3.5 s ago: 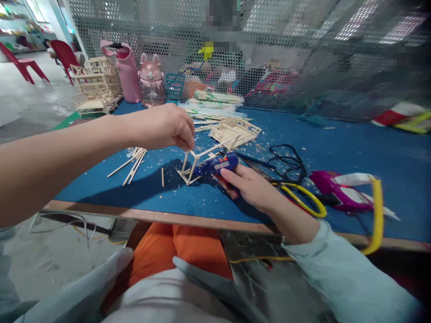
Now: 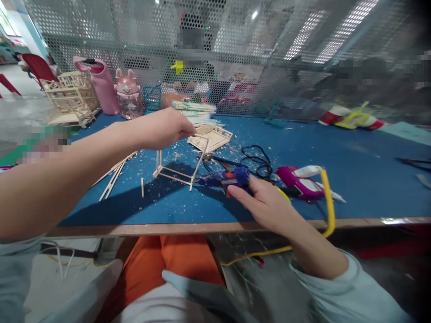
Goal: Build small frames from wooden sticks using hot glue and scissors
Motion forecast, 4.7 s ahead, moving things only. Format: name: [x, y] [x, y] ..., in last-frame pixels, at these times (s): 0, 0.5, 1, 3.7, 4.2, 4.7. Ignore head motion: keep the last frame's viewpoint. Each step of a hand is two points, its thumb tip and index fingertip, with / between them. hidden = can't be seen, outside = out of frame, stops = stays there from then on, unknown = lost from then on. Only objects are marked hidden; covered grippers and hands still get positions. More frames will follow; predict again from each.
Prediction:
rectangular wooden stick frame: hidden hidden [181, 162] [180, 162] [188, 161] [172, 190]
blue hot glue gun: [229, 178] [226, 179] [225, 178] [235, 178] [219, 132] [212, 138]
right hand: [227, 184]/[225, 186] [225, 185]/[222, 183] [226, 183]/[222, 180] [238, 183]/[234, 185] [224, 141]/[221, 125] [218, 145]/[212, 136]

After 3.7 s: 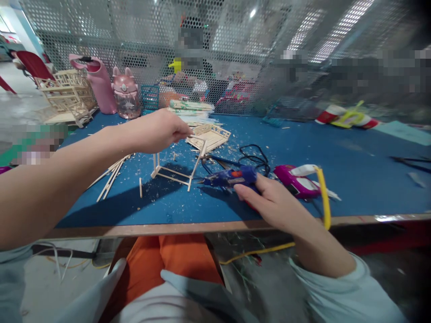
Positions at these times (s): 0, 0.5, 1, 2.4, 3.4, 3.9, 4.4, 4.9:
rectangular wooden stick frame: [178, 162] [186, 161] [170, 190] [164, 161] [170, 163] stops
blue hot glue gun: [233, 178] [217, 131] [210, 138] stops
long translucent glue stick: hidden hidden hidden hidden hidden hidden [159, 102] [202, 119]
left hand: [181, 137]/[186, 142] [166, 142]/[176, 147] [154, 208]/[167, 209] [154, 167]/[165, 167] [162, 121]/[160, 125] [153, 112]/[155, 116] [149, 104]/[151, 108] [161, 127]/[151, 140]
right hand: [236, 183]/[232, 185] [222, 140]/[218, 124] [215, 145]/[210, 136] [210, 148]/[212, 161] unknown

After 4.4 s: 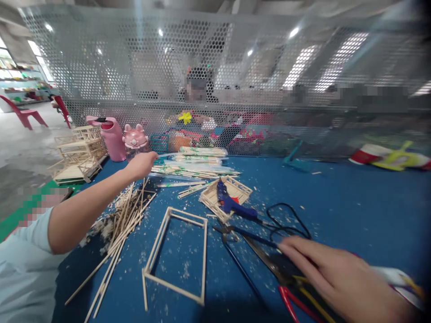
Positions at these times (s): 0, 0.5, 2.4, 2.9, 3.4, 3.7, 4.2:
scissors with red and yellow handles: [283, 280] [283, 280] [340, 313] [241, 267] [243, 271] [221, 237] [292, 283]
long translucent glue stick: [166, 155] [219, 233] [196, 197] [215, 188] [212, 190] [185, 196] [167, 187]
left hand: [154, 160]/[157, 160] [164, 246]/[151, 253] [177, 212]/[182, 219] [185, 221]/[190, 230] [184, 228]/[187, 241] [176, 212]/[174, 226] [156, 188]/[144, 192]

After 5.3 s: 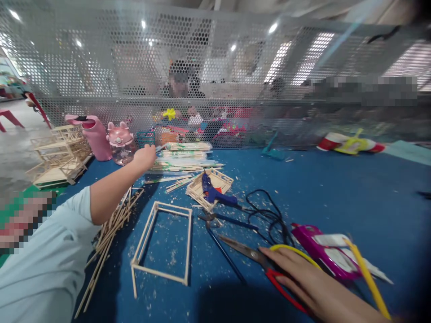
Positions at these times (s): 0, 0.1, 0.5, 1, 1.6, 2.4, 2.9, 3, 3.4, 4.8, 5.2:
rectangular wooden stick frame: [164, 242] [164, 242] [164, 242] [164, 242] [164, 242] [164, 242] [164, 242] [164, 242] [164, 242] [165, 223] [171, 225]
blue hot glue gun: [212, 192] [212, 192] [212, 192] [223, 179] [218, 180] [223, 179] [220, 178] [221, 177] [237, 174] [239, 197] [239, 197]
scissors with red and yellow handles: [271, 266] [264, 261] [252, 251] stops
long translucent glue stick: [158, 149] [160, 148] [174, 201] [182, 236] [200, 224] [203, 241] [198, 238] [198, 236] [257, 206] [304, 208] [304, 208]
left hand: [156, 157]/[155, 153] [159, 157]/[159, 156] [191, 179]/[192, 180] [202, 203]/[208, 208] [212, 197]/[219, 204] [217, 205]/[223, 211] [215, 204]/[222, 208] [214, 204]/[220, 208] [189, 187]/[187, 189] [133, 203]/[139, 195] [150, 222]/[150, 218]
right hand: [278, 271]/[260, 254] [277, 261]/[256, 249] [229, 204]/[219, 188] [217, 184]/[215, 181] [214, 189]/[211, 179] [222, 193]/[221, 173] [220, 192]/[221, 173] [221, 192]/[221, 174] [224, 183]/[226, 173] [224, 195]/[228, 193] [225, 196]/[228, 193]

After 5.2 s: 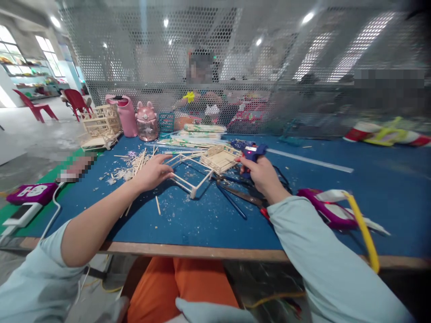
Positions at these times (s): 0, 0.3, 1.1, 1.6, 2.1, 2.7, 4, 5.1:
blue hot glue gun: [250, 152] [250, 152] [250, 151] [249, 150] [247, 152] [246, 152] [239, 154] hidden
long translucent glue stick: [308, 160] [307, 160] [308, 159] [306, 158] [305, 159] [304, 158] [282, 161] hidden
left hand: [173, 174]/[173, 174] [188, 184]/[185, 184] [168, 173]/[173, 175] [179, 182]/[175, 183] [185, 180]/[179, 184] [170, 185]/[174, 170] [198, 179]/[193, 181] [185, 167]/[188, 171]
right hand: [238, 158]/[241, 157] [237, 158]/[239, 159] [239, 157]/[239, 160] [240, 157]/[241, 160] [237, 158]/[238, 162] [235, 159]/[236, 160] [232, 162]/[232, 151] unknown

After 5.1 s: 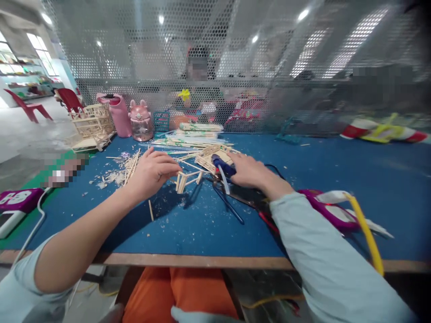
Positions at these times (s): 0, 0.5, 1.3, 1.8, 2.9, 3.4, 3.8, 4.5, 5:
rectangular wooden stick frame: [183, 173] [186, 173] [179, 165] [181, 175] [175, 173] stops
blue hot glue gun: hidden hidden hidden hidden [214, 169] [223, 165] [221, 166] [234, 149] [214, 157]
long translucent glue stick: hidden hidden hidden [222, 186] [222, 186] [225, 179] [223, 180] [280, 150] [245, 153]
left hand: [177, 169]/[182, 173] [170, 162]/[177, 156] [139, 144]/[141, 148] [146, 161]/[144, 164] [138, 161]/[135, 164] [140, 162]/[140, 156] [145, 160]/[143, 158] [145, 163]/[147, 155] [145, 164]/[147, 159]

